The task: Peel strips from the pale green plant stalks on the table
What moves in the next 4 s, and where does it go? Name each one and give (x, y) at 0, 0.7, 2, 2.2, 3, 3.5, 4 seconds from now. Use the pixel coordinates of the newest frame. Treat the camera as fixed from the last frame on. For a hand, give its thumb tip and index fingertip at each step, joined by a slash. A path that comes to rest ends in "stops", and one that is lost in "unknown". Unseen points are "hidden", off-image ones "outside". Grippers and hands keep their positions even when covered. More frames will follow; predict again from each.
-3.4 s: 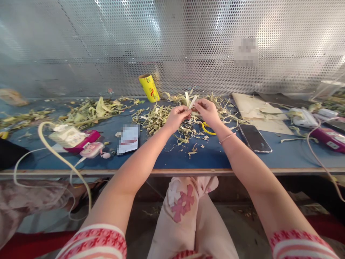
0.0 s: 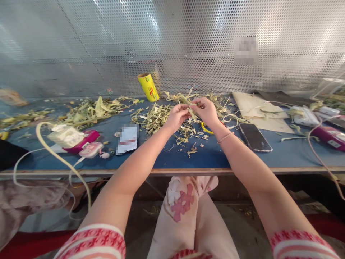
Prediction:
right hand: (191, 106)/(191, 104) (192, 103)/(194, 102) (189, 105)/(194, 103) (189, 103)/(194, 102) (192, 102)/(193, 108) stops

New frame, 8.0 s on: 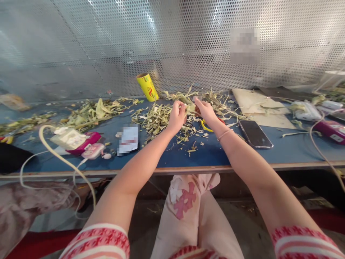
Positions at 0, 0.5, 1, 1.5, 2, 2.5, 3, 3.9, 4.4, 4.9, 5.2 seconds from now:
pale green plant stalk piece: (190, 108) (189, 107) (186, 109) (182, 109) (187, 107) (188, 107) (185, 107) (187, 106) stops
left hand: (186, 103)/(184, 106) (185, 101)/(185, 109) (182, 104)/(182, 109) (172, 100)/(175, 105) (184, 99)/(184, 110) (186, 100)/(185, 108) (183, 99)/(180, 107) (183, 100)/(181, 108) (186, 103)/(185, 109) (188, 106)/(186, 112) (186, 101)/(185, 109)
right hand: (194, 96)/(194, 109) (190, 102)/(193, 109) (188, 105)/(191, 110) (185, 106)/(189, 112) (188, 105)/(192, 110) (191, 102)/(195, 108) (188, 104)/(189, 109) (190, 101)/(192, 106) (187, 107)/(187, 107) (190, 105)/(190, 108) (189, 104)/(189, 107)

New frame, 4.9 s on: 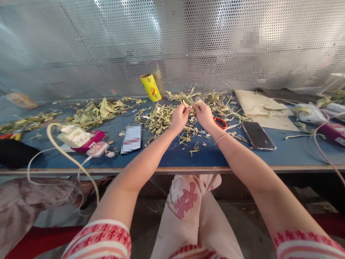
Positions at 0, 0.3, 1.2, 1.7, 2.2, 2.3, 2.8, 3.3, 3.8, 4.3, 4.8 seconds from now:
left hand: (191, 107)/(188, 113) (189, 102)/(188, 109) (190, 101)/(189, 106) (192, 106)/(192, 110) (196, 110)/(197, 109) (197, 110)/(198, 109) (197, 116)/(198, 118) (193, 108)/(192, 113) (186, 103)/(183, 102) (189, 109)/(186, 109) (191, 111)/(189, 111)
right hand: (193, 105)/(193, 108) (192, 104)/(192, 107) (192, 103)/(192, 105) (194, 102)/(200, 110) (194, 101)/(200, 108) (194, 102)/(199, 109) (194, 104)/(198, 110) (198, 101)/(201, 105) (197, 106)/(200, 108) (194, 111)/(189, 103) (191, 113)/(185, 111)

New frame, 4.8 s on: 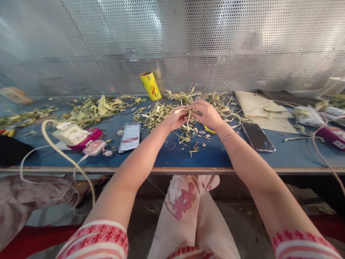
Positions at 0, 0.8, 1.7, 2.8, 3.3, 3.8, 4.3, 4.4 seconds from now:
right hand: (191, 113)/(186, 110) (191, 110)/(193, 109) (196, 112)/(191, 107) (193, 113)/(190, 107) (191, 116)/(187, 110) (193, 108)/(193, 107) stops

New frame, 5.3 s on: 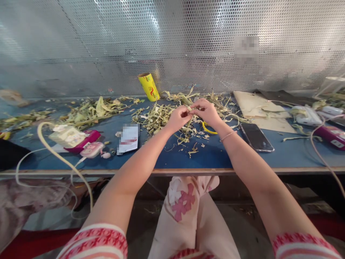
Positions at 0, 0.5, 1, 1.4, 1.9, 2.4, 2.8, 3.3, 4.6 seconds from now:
left hand: (193, 115)/(188, 118) (190, 106)/(189, 114) (190, 106)/(187, 114) (193, 108)/(189, 116) (191, 107)/(189, 115) (188, 109)/(189, 112) (190, 106)/(190, 112) (192, 107)/(190, 110) (192, 111)/(191, 107)
right hand: (189, 111)/(190, 109) (187, 111)/(192, 111) (193, 102)/(194, 109) (193, 100)/(190, 103) (192, 107)/(186, 103) stops

